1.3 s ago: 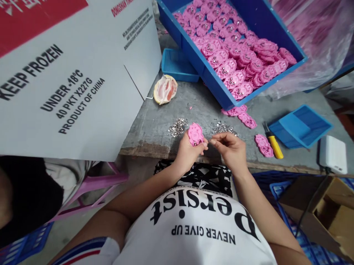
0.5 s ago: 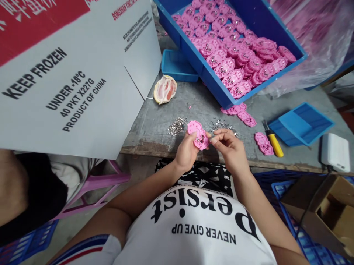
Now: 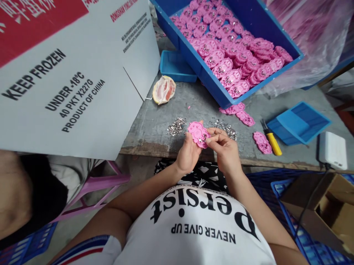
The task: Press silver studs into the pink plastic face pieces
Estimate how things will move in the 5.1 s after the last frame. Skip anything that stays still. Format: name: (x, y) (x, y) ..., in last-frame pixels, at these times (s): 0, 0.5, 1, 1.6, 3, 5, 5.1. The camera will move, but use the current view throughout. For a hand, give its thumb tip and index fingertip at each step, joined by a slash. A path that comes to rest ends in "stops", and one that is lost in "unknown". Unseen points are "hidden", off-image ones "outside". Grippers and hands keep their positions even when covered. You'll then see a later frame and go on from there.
pink plastic face piece: (199, 135) (199, 134) (199, 133) (198, 126) hidden hidden hidden
left hand: (185, 129)/(198, 119) (187, 128)/(204, 122) (191, 127)/(206, 123) (206, 130)/(203, 121) (249, 52)/(251, 43) (248, 90)/(257, 87) (227, 103)/(228, 92)
right hand: (206, 139)/(208, 143) (205, 139)/(208, 143) (206, 138)/(208, 142) (225, 139)/(226, 139) (250, 142)/(248, 143) (242, 102)/(243, 105) (238, 104)/(241, 107)

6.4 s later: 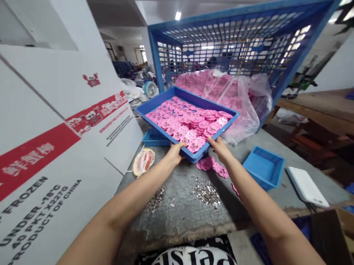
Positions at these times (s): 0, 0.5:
left hand: (188, 146)/(181, 138) (185, 137)/(183, 130)
right hand: (207, 136)/(208, 137) (226, 132)/(234, 127)

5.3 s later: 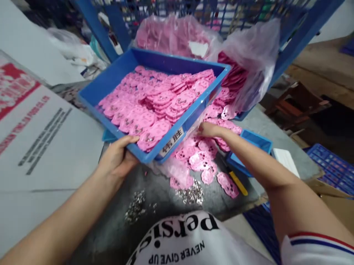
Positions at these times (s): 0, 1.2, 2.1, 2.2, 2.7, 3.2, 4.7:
large blue tray of pink pieces: (154, 102) (144, 132) (130, 172) stops
clear plastic bag of pink pieces: (227, 59) (214, 90) (214, 90) (214, 90) (214, 90) (214, 90) hidden
pink plastic face piece: hidden hidden hidden hidden (176, 224) outside (132, 248)
left hand: (143, 142)/(137, 123) (161, 162)/(159, 153) (158, 258)/(160, 240) (158, 256)/(160, 238) (156, 263)/(156, 231) outside/(143, 254) (143, 251)/(140, 240)
right hand: (194, 134)/(194, 132) outside (189, 179)/(195, 175) (190, 178)/(194, 176) (182, 216)/(184, 212) (159, 209)/(157, 205) (169, 220)/(167, 218)

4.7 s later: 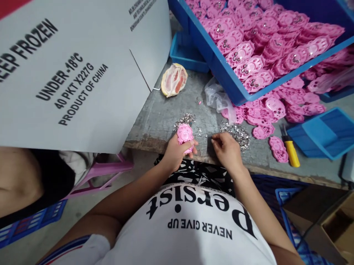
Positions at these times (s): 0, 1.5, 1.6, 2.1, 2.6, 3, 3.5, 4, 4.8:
pink plastic face piece: (185, 138) (193, 135) (192, 134) (195, 135) (196, 140) (200, 144) (204, 146) (202, 144) (180, 137)
left hand: (197, 142)/(191, 137) (207, 143)/(200, 136) (205, 142)/(198, 135) (205, 145)/(200, 138) (199, 133)/(202, 135) (190, 130)/(208, 135) (196, 134)/(216, 141) (208, 138)/(208, 137) (189, 143)/(183, 135)
right hand: (213, 141)/(210, 140) (210, 140)/(212, 142) (210, 141)/(211, 142) (207, 147)/(203, 143) (211, 143)/(211, 148) (209, 146)/(209, 152) (209, 148)/(210, 156) (208, 148)/(209, 148) (202, 129)/(200, 131)

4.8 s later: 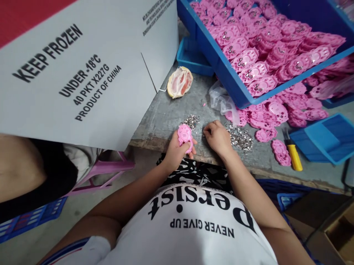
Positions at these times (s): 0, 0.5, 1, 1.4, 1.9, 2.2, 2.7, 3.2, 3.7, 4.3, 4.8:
pink plastic face piece: (185, 137) (186, 138) (187, 138) (188, 138) (197, 137) (196, 138) (200, 139) (205, 140) (206, 141) (201, 139) (187, 139)
left hand: (194, 143)/(188, 135) (194, 144)/(189, 135) (195, 144)/(190, 136) (197, 144)/(192, 135) (210, 143)/(203, 135) (209, 145)/(202, 139) (206, 138)/(205, 136) (211, 152)/(208, 130) (215, 154)/(207, 132) (205, 146)/(203, 126) (193, 145)/(187, 130)
right hand: (205, 131)/(204, 132) (214, 126)/(215, 128) (213, 128)/(212, 124) (211, 131)/(210, 129) (211, 143)/(201, 139) (211, 146)/(203, 143) (215, 140)/(217, 145) (213, 142)/(213, 148) (212, 141)/(213, 148) (213, 140)/(214, 140) (207, 134)/(207, 132)

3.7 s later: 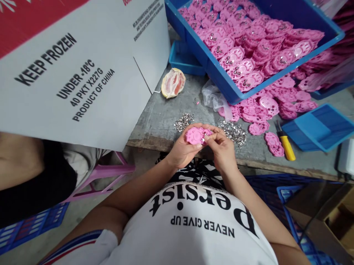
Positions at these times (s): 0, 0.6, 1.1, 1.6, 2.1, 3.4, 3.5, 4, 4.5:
pink plastic face piece: (199, 135) (195, 134) (181, 135) (181, 134) (183, 134) (199, 131) (198, 131) (203, 135) (202, 132)
left hand: (206, 147)/(199, 127) (198, 140)/(196, 122) (187, 141)/(181, 127) (183, 137)/(184, 126) (190, 139)/(188, 130) (211, 138)/(206, 133) (210, 138)/(206, 134) (199, 119)/(209, 127) (196, 126)/(207, 120)
right hand: (204, 136)/(206, 143) (206, 135)/(207, 135) (202, 131)/(201, 129) (199, 130)/(199, 133) (225, 130)/(224, 131) (210, 138)/(213, 138) (210, 138)/(213, 141) (211, 137)/(212, 143) (208, 137)/(209, 141)

